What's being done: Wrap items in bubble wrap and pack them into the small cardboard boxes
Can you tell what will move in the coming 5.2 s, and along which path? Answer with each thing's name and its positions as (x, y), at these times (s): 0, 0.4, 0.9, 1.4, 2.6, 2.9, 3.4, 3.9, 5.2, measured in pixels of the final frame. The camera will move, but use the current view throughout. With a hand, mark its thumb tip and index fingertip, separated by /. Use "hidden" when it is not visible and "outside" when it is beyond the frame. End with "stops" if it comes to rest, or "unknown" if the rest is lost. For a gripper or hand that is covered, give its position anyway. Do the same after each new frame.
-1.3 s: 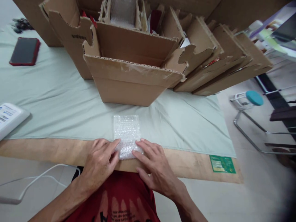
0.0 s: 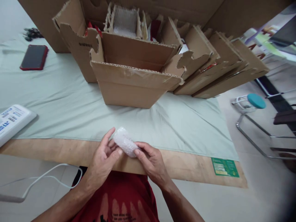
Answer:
small cardboard box with red snack packets: (134, 73) (134, 73) (134, 73) (138, 74) (137, 76) (137, 74) (138, 83) (112, 89) (35, 101)
small bubble wrap pouch: (126, 142) (139, 151) (145, 144) (243, 64) (160, 78) (150, 79) (150, 79) (138, 87) (60, 79)
left hand: (120, 147)/(115, 128) (131, 154)/(134, 132) (130, 138)/(138, 118) (109, 88)/(118, 83) (112, 91)/(117, 90) (103, 86)/(81, 60) (122, 89)/(108, 66) unknown
right hand: (136, 149)/(130, 144) (141, 154)/(140, 139) (159, 139)/(159, 139) (258, 53)/(272, 39) (142, 76)/(143, 79) (199, 61)/(188, 62) (159, 95)/(159, 88) (150, 111)/(151, 99) (74, 73)/(73, 50)

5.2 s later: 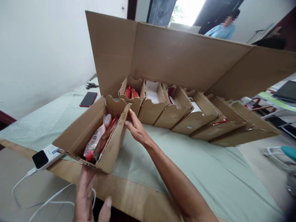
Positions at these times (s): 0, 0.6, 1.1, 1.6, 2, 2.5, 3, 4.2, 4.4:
small cardboard box with red snack packets: (96, 136) (93, 115) (105, 98) (103, 101) stops
small bubble wrap pouch: (108, 120) (98, 105) (105, 91) stops
left hand: (107, 189)/(84, 168) (111, 149)/(93, 132) (117, 119)/(105, 105) (141, 161)/(135, 141) (137, 194)/(140, 179) (138, 190)/(139, 176) (182, 193)/(184, 172) (164, 140)/(164, 139) (170, 145)/(172, 143)
right hand: (124, 121)/(124, 106) (114, 130)/(112, 119) (117, 134)/(114, 127) (111, 146)/(110, 142) (161, 180)/(158, 166) (161, 182)/(158, 172) (162, 191)/(157, 185) (239, 143)/(246, 141) (257, 148)/(263, 144)

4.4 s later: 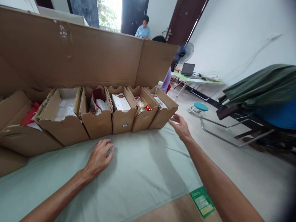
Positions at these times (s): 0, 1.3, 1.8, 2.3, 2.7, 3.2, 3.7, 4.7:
long bubble wrap piece: hidden hidden hidden hidden (163, 125) (107, 176) (102, 169) (104, 216)
left hand: (110, 151)/(113, 147) (115, 151)/(117, 146) (115, 151)/(117, 146) (115, 151)/(118, 146) (119, 149)/(115, 133) (97, 171)/(94, 155) (70, 165)/(72, 153) (81, 190)/(81, 187)
right hand: (169, 119)/(172, 114) (163, 111)/(164, 111) unknown

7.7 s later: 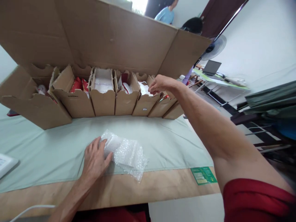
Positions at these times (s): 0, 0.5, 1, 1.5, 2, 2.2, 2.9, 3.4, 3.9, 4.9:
clear bubble wrap piece: hidden hidden hidden (124, 162) (127, 183) (121, 165) (123, 153) (128, 152) stops
clear bubble wrap piece: (127, 88) (127, 88) (127, 88) (127, 88) (127, 88) (127, 88) (127, 88) (127, 88) (128, 86) (125, 147)
left hand: (108, 151)/(106, 140) (107, 151)/(107, 142) (107, 151)/(107, 143) (111, 148)/(118, 139) (120, 157)/(118, 149) (115, 148)/(112, 141) (108, 148)/(107, 135) (107, 154)/(112, 144) (106, 155)/(109, 143) (106, 157)/(115, 149)
right hand: (146, 92)/(149, 91) (141, 100)/(141, 96) (142, 92)/(145, 91) (139, 140)/(141, 133) (137, 146)/(134, 145) (133, 154)/(132, 134) (142, 149)/(141, 145) (132, 83)/(129, 84) (129, 82)/(128, 81) (121, 178)/(116, 171)

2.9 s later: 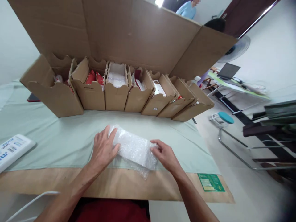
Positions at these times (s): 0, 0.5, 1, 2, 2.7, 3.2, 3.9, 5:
clear bubble wrap piece: (134, 149) (141, 148) (141, 148) (141, 148) (141, 148) (141, 148) hidden hidden
clear bubble wrap piece: (139, 84) (139, 84) (140, 84) (133, 143) (132, 146) (132, 146) hidden hidden
white bubble wrap pouch: (117, 75) (117, 75) (117, 75) (117, 75) (118, 73) (126, 92) (128, 140) hidden
left hand: (117, 143)/(116, 130) (115, 148)/(119, 139) (114, 149)/(117, 138) (116, 151)/(125, 144) (115, 153)/(120, 150) (101, 147)/(90, 133) (125, 165)/(128, 142) (118, 158)/(122, 142)
right hand: (151, 148)/(149, 143) (146, 80)/(143, 81) (141, 79)/(140, 78) (129, 173)/(124, 165) (116, 83)/(116, 82) (137, 94)/(135, 99) (99, 81)/(97, 84) (105, 113)/(102, 113)

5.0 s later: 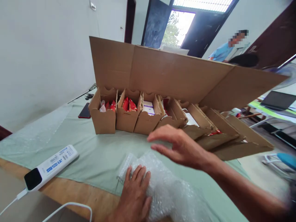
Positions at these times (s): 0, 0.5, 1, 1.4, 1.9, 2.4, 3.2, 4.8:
small bubble wrap pouch: (103, 103) (102, 97) (101, 91) (151, 180) (156, 192) (156, 190) (150, 187) (62, 125)
long bubble wrap piece: (127, 166) (127, 166) (127, 166) (127, 166) (127, 166) (127, 166) (128, 187) (53, 140)
left hand: (145, 194)/(151, 173) (151, 180)/(154, 176) (147, 194)/(152, 174) (133, 199)/(140, 178) (152, 185)/(148, 177) (152, 186)/(147, 174) (151, 177)/(143, 177) (50, 129)/(54, 127)

